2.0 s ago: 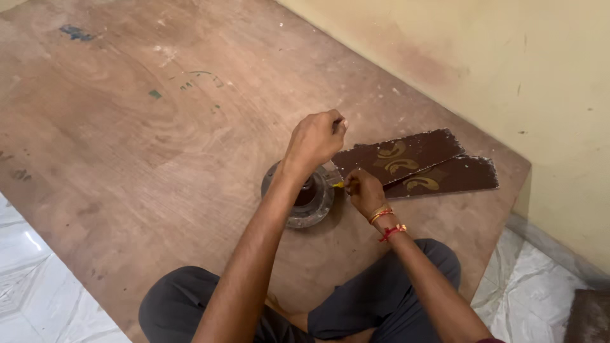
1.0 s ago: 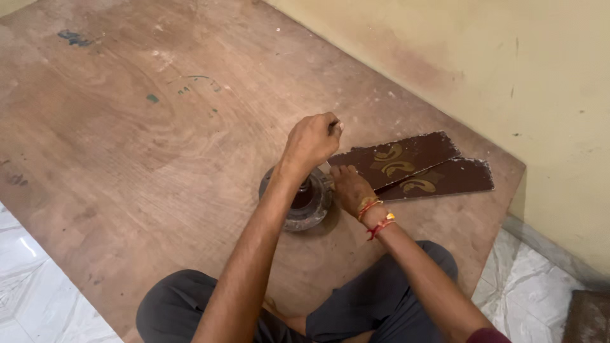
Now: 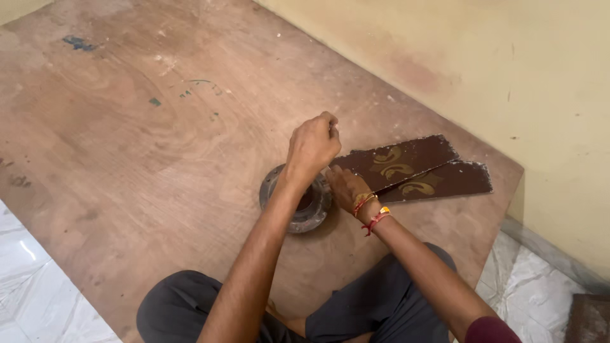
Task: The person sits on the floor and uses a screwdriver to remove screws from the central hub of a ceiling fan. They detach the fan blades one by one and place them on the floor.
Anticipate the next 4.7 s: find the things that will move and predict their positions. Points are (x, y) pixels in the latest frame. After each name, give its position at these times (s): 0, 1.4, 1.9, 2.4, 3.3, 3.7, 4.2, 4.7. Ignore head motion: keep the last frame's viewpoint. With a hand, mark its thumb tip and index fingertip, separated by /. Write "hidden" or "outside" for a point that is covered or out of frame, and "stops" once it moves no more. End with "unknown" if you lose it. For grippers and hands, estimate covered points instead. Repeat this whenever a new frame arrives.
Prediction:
right hand: (336, 187)/(333, 179) (338, 192)/(333, 185) (340, 178)/(332, 175) (337, 179)/(330, 174) (336, 180)/(329, 173) (319, 168)/(318, 166) (336, 176)/(332, 172) (332, 181)/(324, 165)

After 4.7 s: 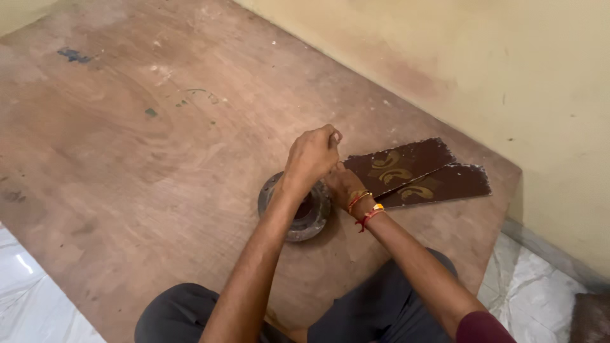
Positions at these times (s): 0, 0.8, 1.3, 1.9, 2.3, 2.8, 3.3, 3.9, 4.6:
small yellow screwdriver: hidden (373, 202) (333, 189) (334, 192) (330, 190) (332, 189) (332, 192) (331, 189) (343, 221)
ceiling fan motor hub with downrod: (295, 205) (297, 204) (307, 204) stops
left hand: (334, 136)/(335, 137) (332, 132)/(337, 132) (332, 128)/(339, 130) (335, 126)/(340, 129) stops
right hand: (332, 186)/(324, 170) (358, 195)/(366, 199) (324, 190)/(335, 191) (328, 192)/(335, 189) (326, 191)/(333, 189) (326, 192)/(335, 189) (325, 192)/(334, 191) (330, 191)/(332, 187) (331, 226)/(339, 221)

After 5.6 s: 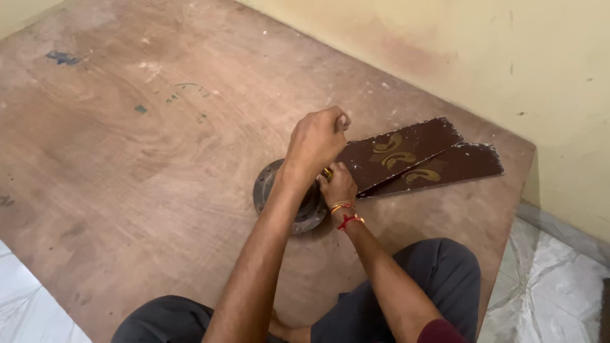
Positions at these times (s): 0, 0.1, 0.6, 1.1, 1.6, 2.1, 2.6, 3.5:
small yellow screwdriver: (327, 173) (329, 173) (332, 170) (329, 174) (328, 176) (329, 171) (349, 206) (383, 189)
left hand: (338, 121)/(344, 121) (337, 122)/(343, 122) (334, 119)/(340, 120) (333, 120)/(339, 122) (334, 119)/(339, 120) (333, 118)/(339, 120) (324, 121)/(336, 119) (324, 119)/(333, 122)
right hand: (318, 176)/(327, 170) (319, 174)/(329, 171) (322, 174)/(333, 173) (318, 174)/(330, 169) (319, 175)/(326, 170) (319, 179)/(326, 170) (338, 210)/(341, 207) (371, 183)/(371, 196)

